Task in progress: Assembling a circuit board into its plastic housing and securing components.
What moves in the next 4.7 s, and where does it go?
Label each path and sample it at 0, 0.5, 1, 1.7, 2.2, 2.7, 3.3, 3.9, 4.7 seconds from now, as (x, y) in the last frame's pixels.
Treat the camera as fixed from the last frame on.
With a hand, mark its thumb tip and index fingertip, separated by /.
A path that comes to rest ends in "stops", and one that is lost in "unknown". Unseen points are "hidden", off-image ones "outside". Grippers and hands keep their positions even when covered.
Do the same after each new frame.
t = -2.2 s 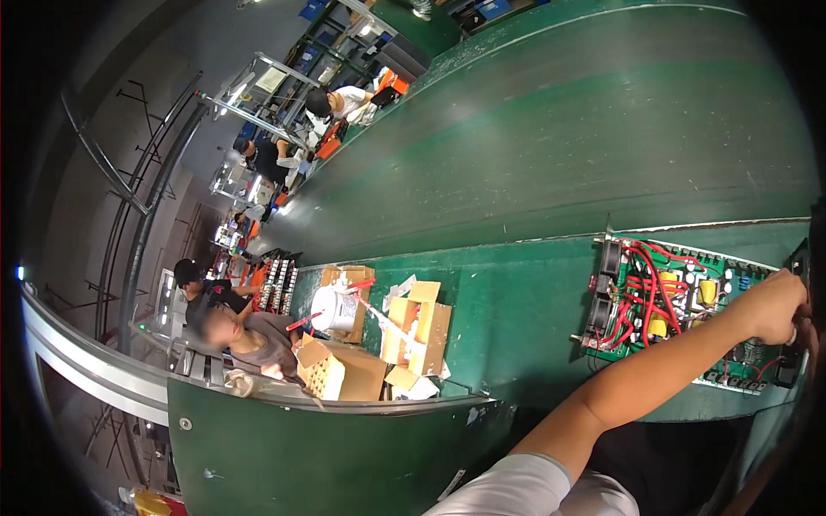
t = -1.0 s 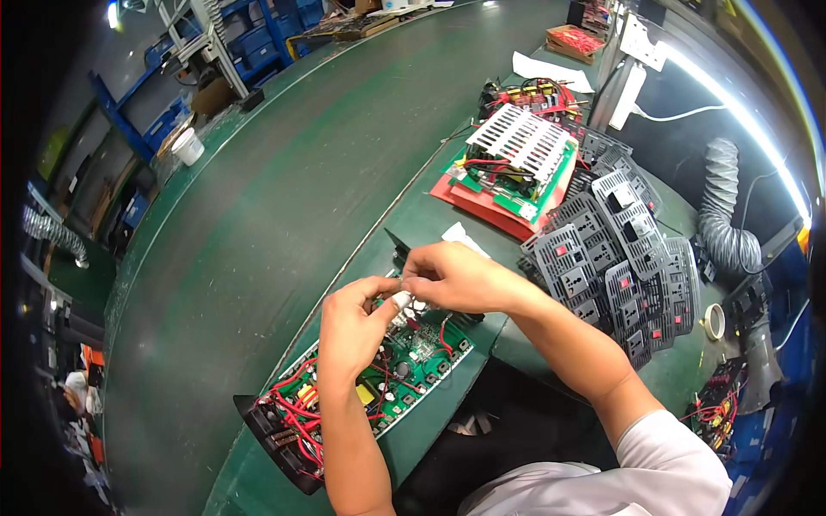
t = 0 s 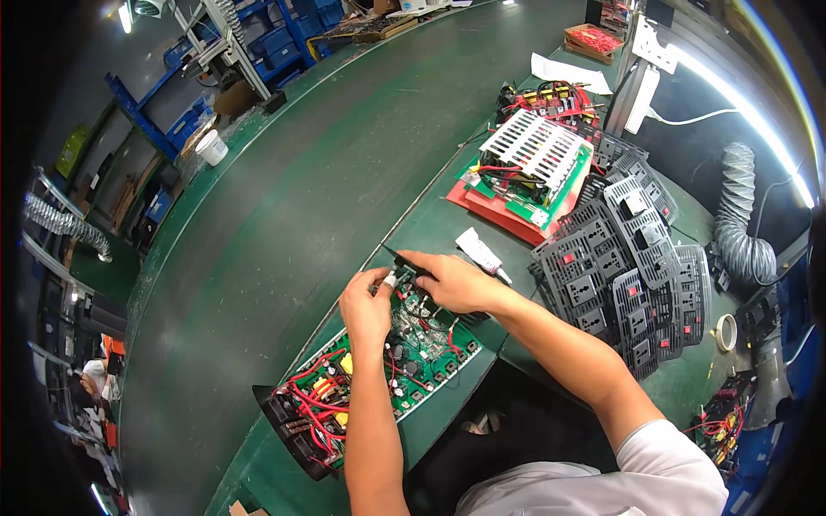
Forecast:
left hand: (387, 281)/(383, 271) (387, 282)/(384, 270) (389, 279)/(385, 270) (373, 293)/(366, 265) (397, 292)/(386, 256) (401, 293)/(399, 280) (386, 283)/(381, 275) (381, 284)/(379, 272) (373, 269)/(357, 259)
right hand: (418, 283)/(401, 253) (417, 282)/(399, 253) (419, 283)/(400, 253) (404, 283)/(401, 256) (396, 284)/(405, 279) (415, 277)/(416, 276) (418, 284)/(407, 257) (415, 287)/(399, 259) (382, 295)/(393, 282)

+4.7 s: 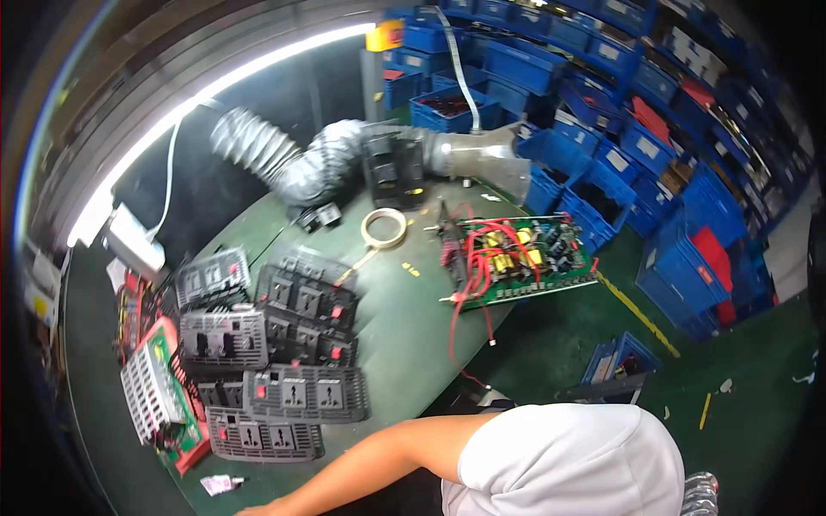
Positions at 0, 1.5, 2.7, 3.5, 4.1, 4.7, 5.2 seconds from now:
black plastic socket end panel: hidden outside hidden hidden (241, 508) stops
left hand: outside (404, 501)/(391, 490) outside/(358, 507) outside outside outside unknown
right hand: outside outside/(267, 511) outside outside outside outside outside

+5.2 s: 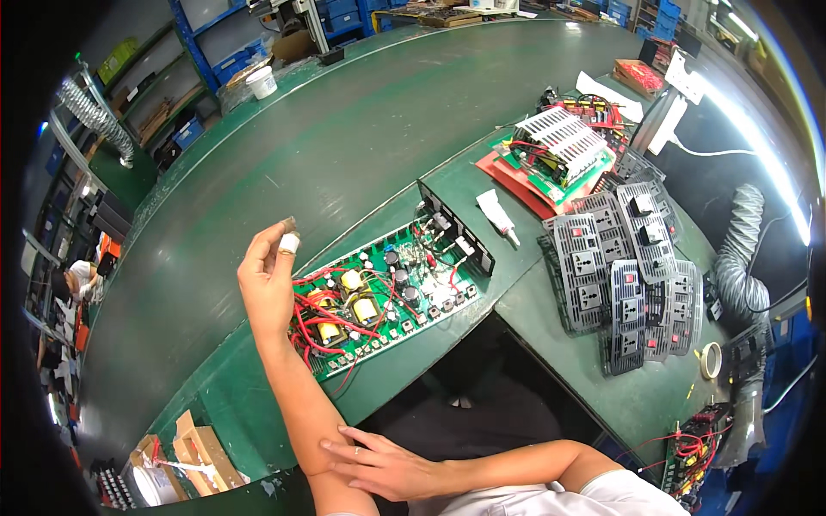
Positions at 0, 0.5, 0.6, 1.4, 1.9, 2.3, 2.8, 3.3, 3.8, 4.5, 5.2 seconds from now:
thin red wire with white connector: hidden hidden hidden hidden hidden (330, 388) (352, 357) (387, 314) (297, 248) (356, 266) (371, 279)
left hand: (289, 241)/(287, 223) (261, 231)/(259, 211) (262, 225)/(260, 201) (397, 305)/(407, 274) (366, 283)/(382, 257) (289, 267)/(298, 242) (362, 267)/(366, 247) (356, 278)/(357, 270) (250, 252)/(247, 237) (326, 268)/(327, 241) (360, 303)/(360, 256)
right hand: (355, 485)/(331, 465) (352, 478)/(342, 464) (376, 457)/(355, 440) (463, 274)/(459, 264) (423, 341)/(425, 311) (424, 331)/(416, 315) (424, 307)/(421, 295) (450, 317)/(448, 298) (454, 298)/(456, 288) (463, 307)/(467, 300) (393, 327)/(391, 310)

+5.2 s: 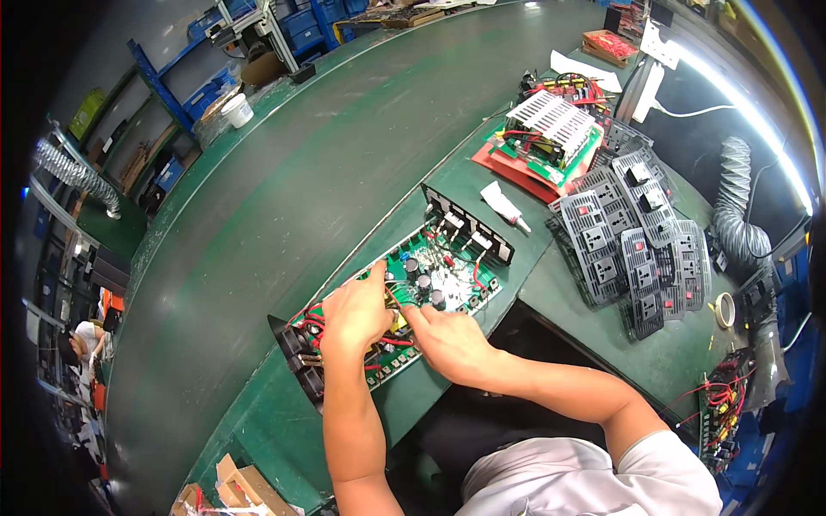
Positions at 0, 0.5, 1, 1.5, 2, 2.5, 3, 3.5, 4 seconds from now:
thin red wire with white connector: (387, 290) (364, 263) (356, 239) hidden hidden hidden (422, 254) (376, 236) (387, 233)
thin red and black wire with white connector: (319, 301) (271, 295) (273, 279) (374, 221) (408, 227) (411, 237) (423, 258) (424, 254) (440, 258)
left hand: (384, 316)/(375, 269) (255, 278)/(261, 256) (256, 259)/(256, 236) (385, 218)/(400, 199) (415, 246)/(416, 195) (403, 265)/(395, 234) (406, 274)/(399, 249) (430, 279)/(408, 251) (430, 276)/(408, 253)
right hand: (421, 333)/(416, 317) (418, 279)/(405, 266) (420, 235)/(419, 241) (427, 238)/(409, 220) (402, 253)/(403, 258) (431, 221)/(430, 216) (460, 257)/(454, 249) (436, 250)/(438, 247) (460, 251)/(455, 242)

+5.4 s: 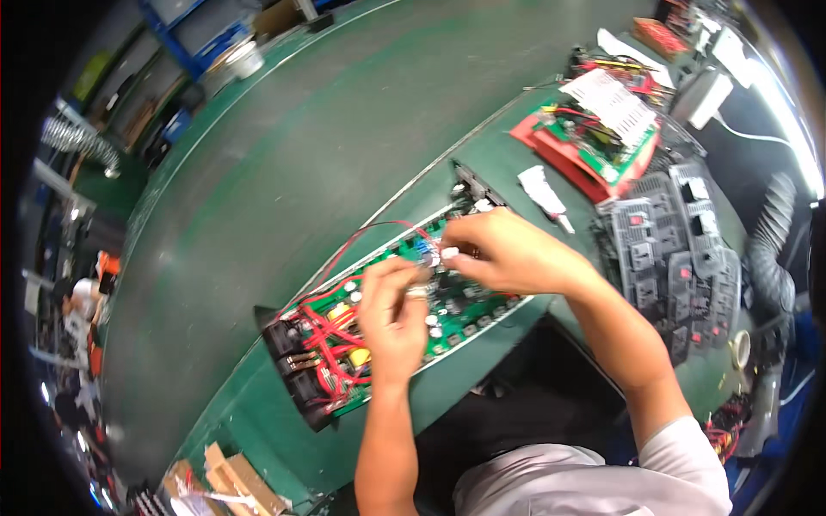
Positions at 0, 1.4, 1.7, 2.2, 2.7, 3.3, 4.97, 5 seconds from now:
thin red wire with white connector: (379, 224) (420, 253) (419, 250) hidden hidden hidden hidden hidden
thin red and black wire with white connector: (387, 258) hidden hidden hidden (439, 273) stops
left hand: (416, 290)/(419, 270) (416, 279)/(415, 262) (417, 277)/(416, 261) (442, 288)/(446, 273) (435, 290)/(429, 265) (446, 291)/(431, 256) (430, 282)/(419, 260) (431, 282)/(419, 260)
right hand: (453, 263)/(452, 253) (472, 284)/(469, 278) (472, 284)/(467, 276) (477, 259)/(468, 245) (464, 305)/(461, 304) (453, 266)/(450, 268) (473, 292)/(477, 285) (474, 292)/(478, 285)

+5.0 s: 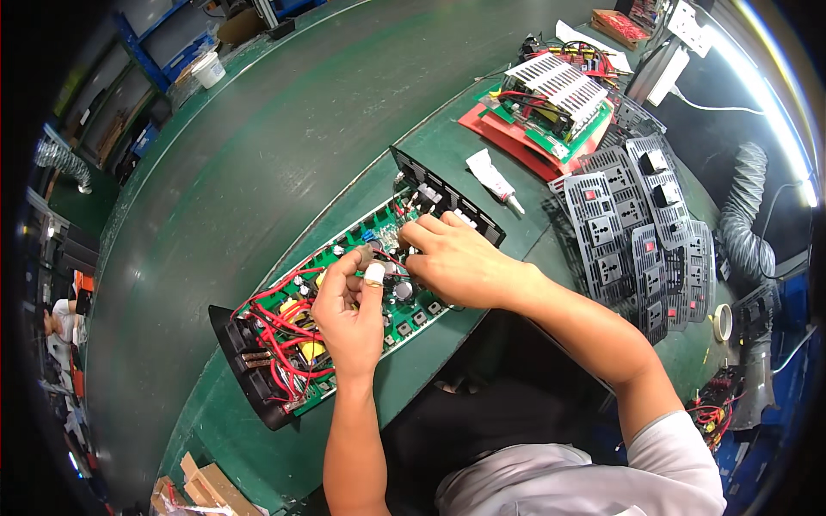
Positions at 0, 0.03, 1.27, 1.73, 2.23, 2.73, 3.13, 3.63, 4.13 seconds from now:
white glue tube: (492, 178) (492, 178) (492, 178) (492, 178) (476, 178) (481, 151) (471, 165) (472, 172) (438, 228)
thin red and black wire with white connector: (385, 257) (384, 257) (392, 261) (400, 267) hidden hidden hidden hidden hidden
left hand: (372, 271)/(359, 250) (372, 271)/(360, 249) (372, 268)/(360, 247) (383, 277)/(384, 255) (415, 306)/(408, 274) (411, 303)/(402, 270) stops
right hand: (420, 280)/(423, 273) (421, 280)/(424, 273) (438, 284)/(420, 277) (432, 288)/(421, 279) (483, 199)/(492, 181) (480, 136)/(459, 151) (483, 136)/(446, 164) (487, 142)/(453, 163) (431, 212)/(428, 229)

